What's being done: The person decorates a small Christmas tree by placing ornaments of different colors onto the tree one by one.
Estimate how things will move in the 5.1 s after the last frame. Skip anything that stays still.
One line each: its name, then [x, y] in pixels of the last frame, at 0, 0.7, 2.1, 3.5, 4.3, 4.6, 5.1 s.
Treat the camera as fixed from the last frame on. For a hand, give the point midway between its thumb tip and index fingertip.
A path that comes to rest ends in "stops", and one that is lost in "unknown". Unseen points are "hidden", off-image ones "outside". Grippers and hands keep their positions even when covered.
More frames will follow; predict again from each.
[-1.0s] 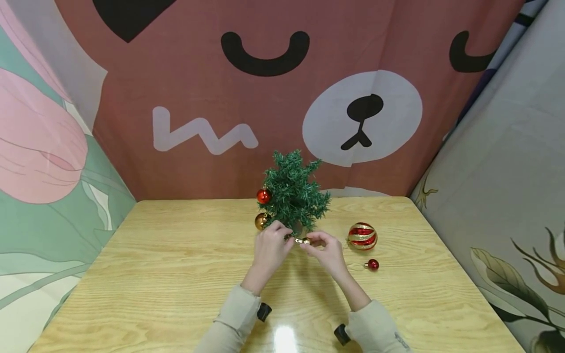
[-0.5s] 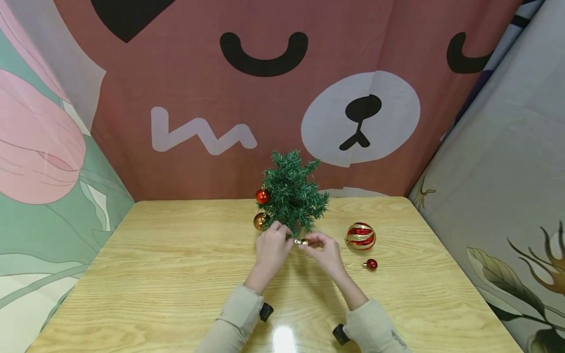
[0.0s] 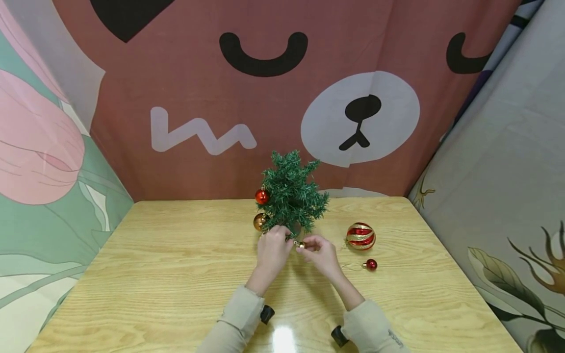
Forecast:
small gold ornament: [301, 245] [296, 247] [289, 250] stops
left hand: [293, 237] [291, 236] [294, 228] [289, 214] stops
right hand: [302, 247] [297, 249] [304, 252] [350, 260] [376, 263] stops

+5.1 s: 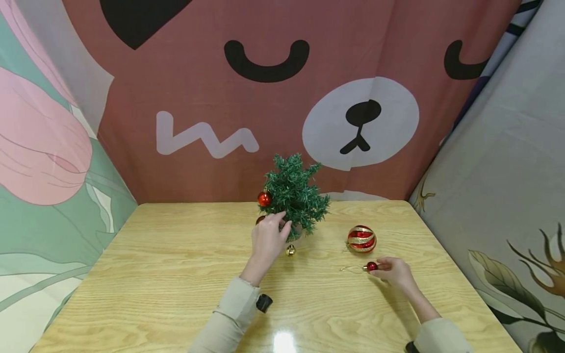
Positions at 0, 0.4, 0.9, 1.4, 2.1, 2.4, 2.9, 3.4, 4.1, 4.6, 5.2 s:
small dark red ball ornament: [372, 267] [372, 266] [372, 267] [364, 266] [354, 257] [351, 254] [346, 249] [339, 243] [327, 233] [315, 223] [305, 217]
right hand: [378, 269] [376, 269] [376, 269] [369, 269] [357, 259] [354, 255] [349, 250] [343, 245] [330, 234] [318, 223] [308, 217]

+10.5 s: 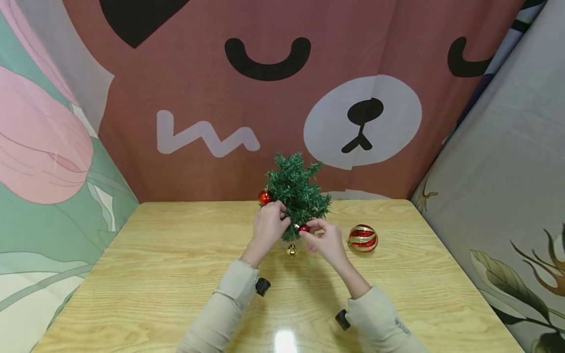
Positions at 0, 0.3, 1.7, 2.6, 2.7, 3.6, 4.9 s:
left hand: [290, 215] [290, 213] [295, 205] [300, 180] stops
right hand: [305, 230] [304, 234] [332, 244] [345, 248] [345, 247] [364, 238] [372, 232]

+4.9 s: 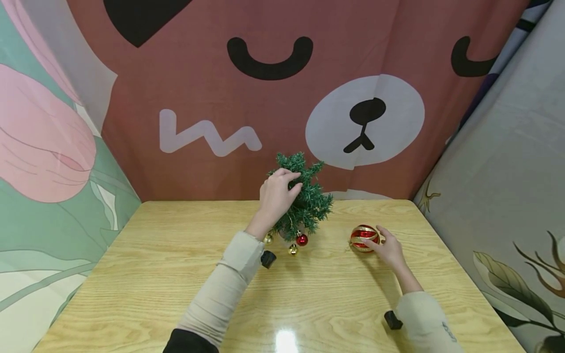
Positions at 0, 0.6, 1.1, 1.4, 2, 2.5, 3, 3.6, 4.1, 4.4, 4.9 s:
large red and gold striped ornament: [365, 238] [365, 238] [364, 240] [365, 240] [363, 236] [359, 231] [355, 222] [353, 213] [348, 204] [346, 200] [340, 195]
right hand: [374, 232] [375, 234] [374, 235] [374, 234] [373, 232] [372, 229] [369, 220] [368, 212] [363, 204] [362, 200] [357, 194]

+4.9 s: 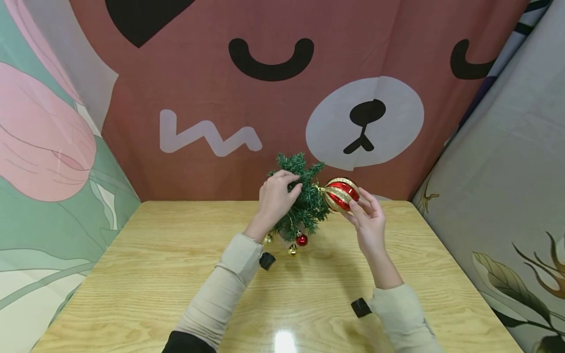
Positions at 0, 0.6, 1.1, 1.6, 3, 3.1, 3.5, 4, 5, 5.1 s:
large red and gold striped ornament: [341, 195] [339, 193] [337, 193] [337, 196] [335, 201] [335, 200] [335, 198] [332, 190] [328, 183] [328, 183]
left hand: [304, 181] [305, 181] [319, 190] [318, 194] [308, 193] [309, 193] [311, 191] [309, 182] [308, 175] [308, 175]
right hand: [358, 195] [355, 193] [354, 194] [354, 196] [352, 200] [353, 199] [352, 197] [348, 189] [345, 180] [345, 179]

